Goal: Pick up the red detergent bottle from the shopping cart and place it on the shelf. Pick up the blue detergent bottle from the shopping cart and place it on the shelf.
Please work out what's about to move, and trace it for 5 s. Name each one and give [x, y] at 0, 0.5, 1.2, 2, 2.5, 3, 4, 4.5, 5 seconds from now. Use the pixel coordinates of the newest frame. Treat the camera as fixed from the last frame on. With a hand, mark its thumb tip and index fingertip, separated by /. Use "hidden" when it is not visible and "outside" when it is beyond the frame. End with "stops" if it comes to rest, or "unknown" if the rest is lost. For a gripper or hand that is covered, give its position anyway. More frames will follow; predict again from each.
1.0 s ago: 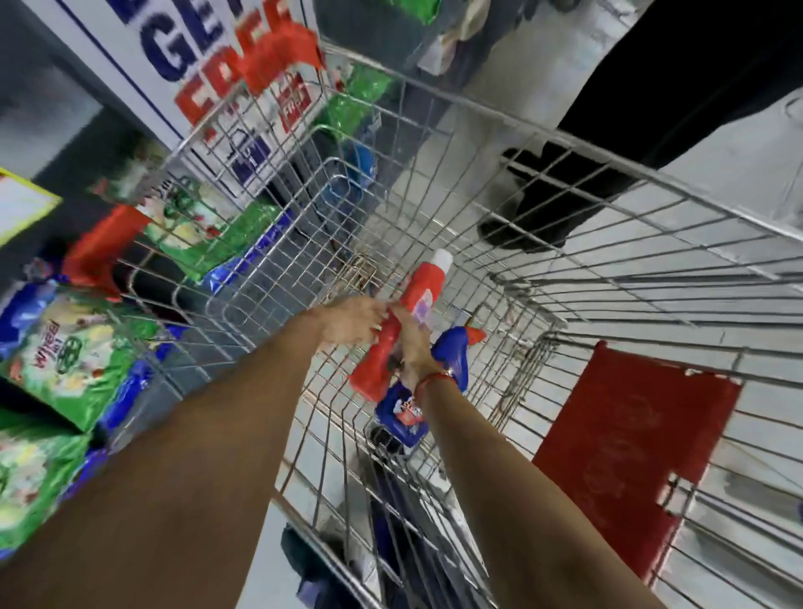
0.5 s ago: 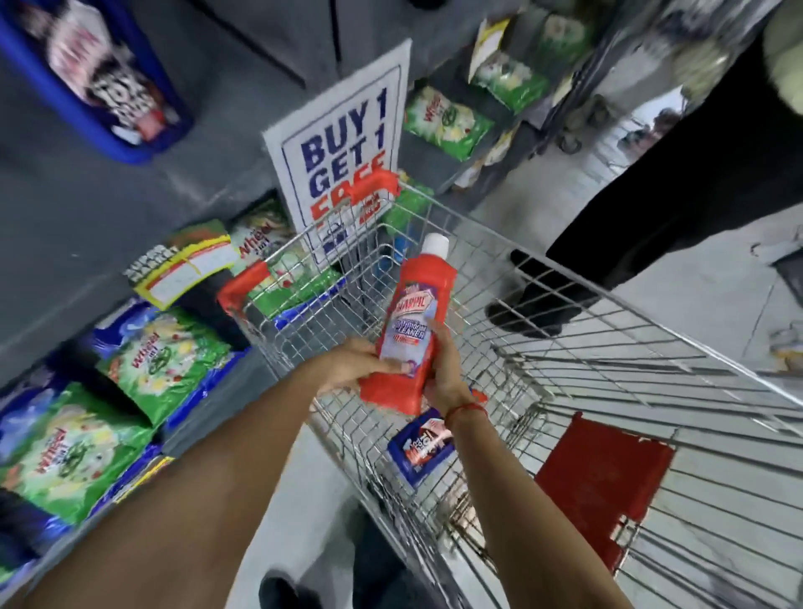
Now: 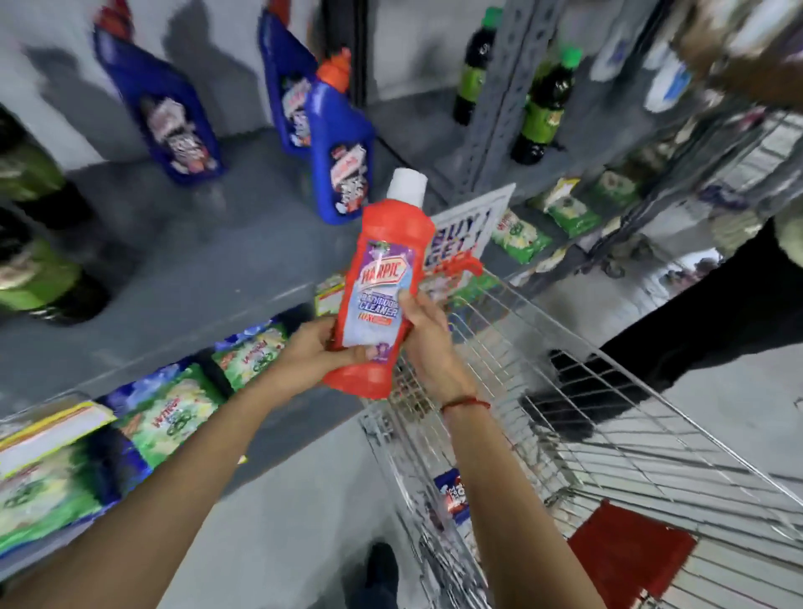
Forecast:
red Harpic bottle with white cap: [381, 289] outside outside outside stops
blue Harpic bottle with orange cap: [454, 493] [454, 493] [454, 493] [454, 493] [454, 493] [468, 488] [485, 353] [302, 211] [210, 195]
left hand: [373, 359]/[374, 328] outside outside outside [394, 394]/[396, 378] [457, 486]/[460, 461] [483, 399]/[472, 356] [312, 268]/[286, 232] [230, 245]/[191, 217]
right hand: [392, 298]/[377, 290] outside outside outside [468, 425]/[465, 434] [504, 511]/[501, 510] [515, 359]/[509, 350] [335, 211]/[331, 185] [239, 190]/[235, 175]

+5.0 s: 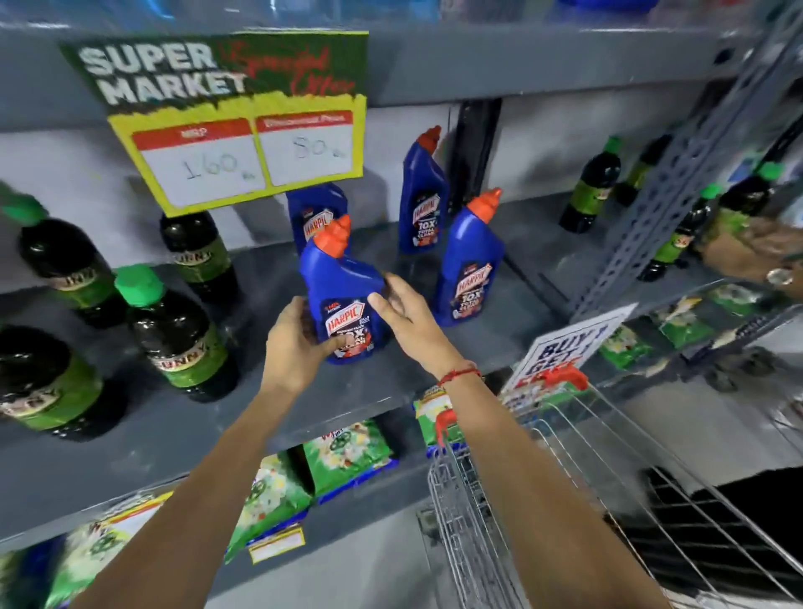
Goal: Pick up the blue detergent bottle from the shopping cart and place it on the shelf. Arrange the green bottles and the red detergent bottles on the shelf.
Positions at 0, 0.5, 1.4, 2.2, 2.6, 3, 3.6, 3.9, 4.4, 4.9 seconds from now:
blue Harpic bottle with orange cap: [468, 264] [468, 264] [470, 267] [450, 284] [450, 284] [450, 284] [450, 284] hidden hidden hidden
left hand: [351, 343]/[323, 314] [361, 367]/[342, 335] [363, 360]/[345, 335] [99, 435]/[42, 436] [111, 420]/[57, 407] [108, 426]/[50, 407] outside outside outside outside
right hand: [372, 297]/[368, 280] [440, 324]/[493, 302] [430, 317]/[483, 286] [189, 411]/[244, 347] [176, 398]/[221, 345] [177, 408]/[228, 350] outside outside outside outside

